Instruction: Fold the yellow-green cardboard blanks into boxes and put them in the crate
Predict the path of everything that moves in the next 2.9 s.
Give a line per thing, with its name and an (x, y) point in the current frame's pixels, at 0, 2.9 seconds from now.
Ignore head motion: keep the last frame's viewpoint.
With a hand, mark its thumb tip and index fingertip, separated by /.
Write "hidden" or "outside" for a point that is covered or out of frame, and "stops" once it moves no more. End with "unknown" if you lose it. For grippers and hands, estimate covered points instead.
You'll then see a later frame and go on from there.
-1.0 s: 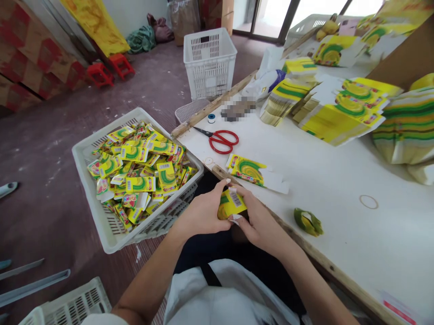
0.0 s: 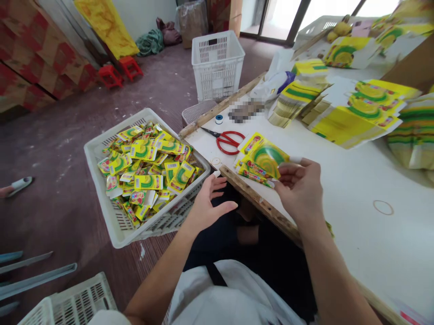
yellow-green cardboard box: (268, 158) (232, 201)
left hand: (236, 201)/(222, 173) (232, 210)/(224, 180)
right hand: (267, 182)/(283, 166) (232, 212)/(229, 187)

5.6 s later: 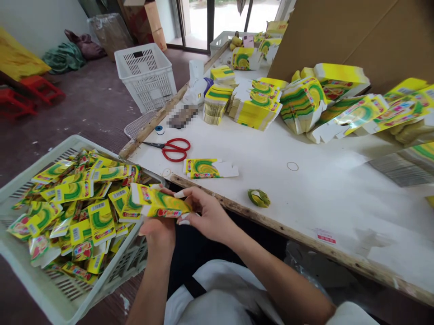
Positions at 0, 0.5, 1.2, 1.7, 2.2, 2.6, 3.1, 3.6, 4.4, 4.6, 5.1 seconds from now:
yellow-green cardboard box: (161, 202) (176, 203) (192, 214) (187, 208) (185, 206) (68, 216) stops
yellow-green cardboard box: (208, 168) (208, 168) (208, 168) (208, 168) (208, 168) (206, 169) (194, 169) (157, 204) (187, 201) (190, 207) (187, 208)
left hand: (141, 205)/(169, 190) (181, 214)/(155, 181) (200, 220)/(192, 201) (191, 218)/(183, 198) (187, 214)/(178, 193) (143, 198)/(100, 193) (171, 206)/(165, 187) (128, 210)/(158, 198) (197, 215)/(184, 194) (203, 217)/(185, 191) (197, 215)/(182, 196)
right hand: (175, 223)/(172, 201) (196, 203)/(180, 209) (187, 211)/(178, 189) (199, 209)/(180, 194) (194, 213)/(186, 188) (218, 175)/(210, 165) (206, 185)/(208, 164) (178, 222)/(172, 205) (191, 202)/(193, 169) (187, 198)/(177, 184) (181, 211)/(169, 191)

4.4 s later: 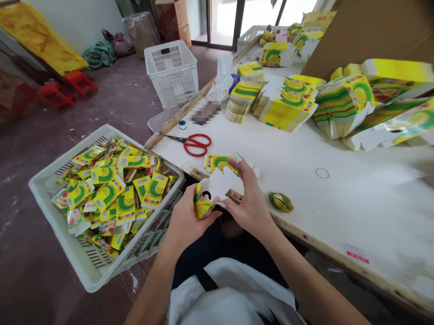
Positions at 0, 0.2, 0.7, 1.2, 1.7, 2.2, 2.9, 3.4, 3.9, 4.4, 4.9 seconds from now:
yellow-green cardboard box: (212, 193) (214, 200) (211, 200) (208, 204) (211, 204) stops
left hand: (219, 209)/(207, 187) (225, 212)/(209, 184) (219, 209)/(207, 188) (216, 208)/(204, 187) (215, 211)/(211, 187) (212, 210)/(211, 185) (208, 212)/(213, 185) stops
right hand: (217, 195)/(222, 163) (213, 190)/(203, 176) (207, 202)/(196, 181) (218, 208)/(199, 207) (218, 214)/(202, 211) (211, 216)/(197, 207) (210, 215)/(198, 206) (213, 215)/(198, 207) stops

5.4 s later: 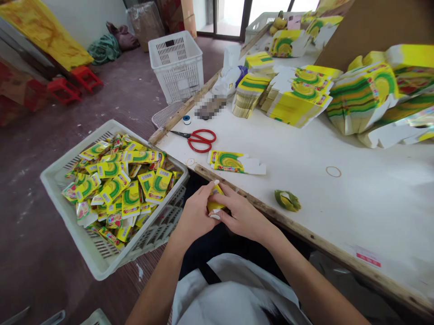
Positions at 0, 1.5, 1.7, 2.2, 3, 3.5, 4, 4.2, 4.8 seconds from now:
right hand: (215, 211)/(205, 208) (215, 213)/(202, 202) (215, 213)/(202, 203) (214, 213)/(202, 203) (214, 213)/(203, 203) (215, 212)/(203, 202) (215, 211)/(202, 196) (219, 212)/(202, 196) (222, 206)/(210, 199)

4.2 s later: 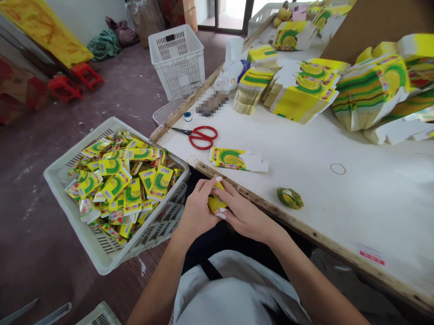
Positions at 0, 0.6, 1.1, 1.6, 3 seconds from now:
yellow-green cardboard box: (217, 198) (218, 196) (217, 197) (215, 195) (131, 183)
left hand: (219, 207)/(221, 180) (218, 208)/(216, 185) (220, 208)/(218, 185) (215, 206)/(215, 180) (214, 189)/(210, 175)
right hand: (220, 209)/(204, 193) (224, 203)/(212, 196) (226, 203)/(213, 198) (219, 206)/(210, 183) (252, 167)/(240, 161)

